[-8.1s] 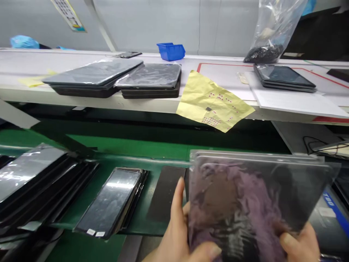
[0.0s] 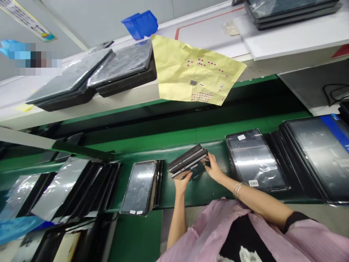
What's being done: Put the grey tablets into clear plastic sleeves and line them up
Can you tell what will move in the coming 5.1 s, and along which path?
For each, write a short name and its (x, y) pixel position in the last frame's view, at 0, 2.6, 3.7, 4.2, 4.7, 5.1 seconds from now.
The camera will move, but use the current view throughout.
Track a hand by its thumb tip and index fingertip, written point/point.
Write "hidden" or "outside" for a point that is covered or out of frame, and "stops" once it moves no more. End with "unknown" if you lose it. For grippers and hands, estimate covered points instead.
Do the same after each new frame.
stack of sleeved tablets: (188, 162) outside outside outside outside outside
right hand: (206, 168)/(204, 149) outside outside outside outside outside

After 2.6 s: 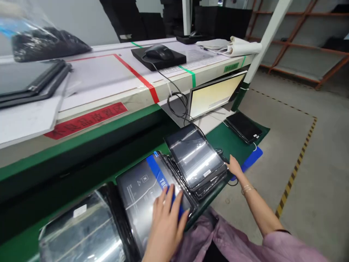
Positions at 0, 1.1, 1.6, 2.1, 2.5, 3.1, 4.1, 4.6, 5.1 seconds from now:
stack of sleeved tablets: (195, 155) (195, 155) (195, 155) (193, 152) (194, 151) (194, 150) (190, 143) stops
handheld barcode scanner: hidden (242, 174) (243, 173) (242, 173) (246, 173) (247, 181) (247, 185) (242, 199) (241, 189)
left hand: (183, 208)/(182, 193) (197, 187)/(197, 173) (196, 187)/(198, 173) (201, 184)/(197, 171) (200, 184)/(198, 169) (202, 175)/(197, 161) (204, 181)/(211, 159) (221, 164)/(216, 154) (224, 158)/(213, 153)
right hand: (223, 159)/(225, 156) (236, 176)/(230, 154) (234, 174)/(229, 154) (233, 175)/(227, 154) (238, 174)/(232, 152) (238, 182)/(232, 161) (238, 185)/(234, 165) (242, 210)/(227, 179) (229, 183)/(231, 169)

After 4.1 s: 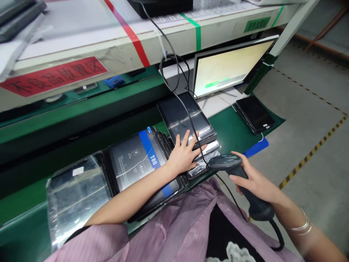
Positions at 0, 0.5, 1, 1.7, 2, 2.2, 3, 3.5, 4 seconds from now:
handheld barcode scanner: (240, 177) (231, 191) (233, 180) (234, 180) (234, 181) (233, 181) (240, 189) (213, 193) (230, 177)
left hand: (196, 164)/(207, 144) (215, 151)/(213, 140) (220, 145)/(210, 138) (216, 144)/(219, 131) (216, 144)/(220, 131) (216, 144)/(220, 132) (208, 176)/(211, 146) (205, 167)/(212, 143) (205, 172)/(210, 143)
right hand: (229, 176)/(231, 154) (227, 202)/(219, 167) (220, 173)/(226, 157) (221, 173)/(227, 158) (221, 173)/(227, 158) (221, 172)/(227, 158) (231, 188)/(230, 164) (219, 205)/(203, 180) (231, 185)/(222, 162)

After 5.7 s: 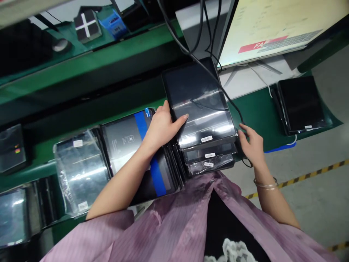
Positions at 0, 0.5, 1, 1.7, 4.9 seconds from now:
stack of sleeved tablets: (199, 107) (197, 108) (201, 116) (200, 138) hidden
left hand: (186, 116)/(175, 106) (185, 120)/(176, 110) (188, 130)/(174, 112) (173, 158)/(158, 136) (27, 178)/(40, 174)
right hand: (239, 132)/(237, 124) (230, 127)/(227, 118) (235, 136)/(232, 123) (239, 163)/(240, 140) unknown

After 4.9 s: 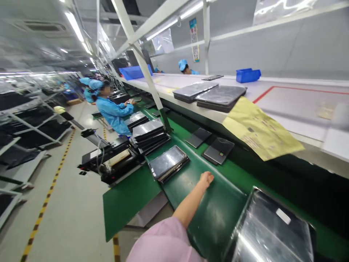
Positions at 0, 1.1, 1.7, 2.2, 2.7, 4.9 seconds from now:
grey tablet with stickers: (219, 151) (226, 150) (220, 175) (213, 211) (211, 208) (192, 175)
left hand: (212, 165)/(212, 167) (219, 153)/(215, 157) unknown

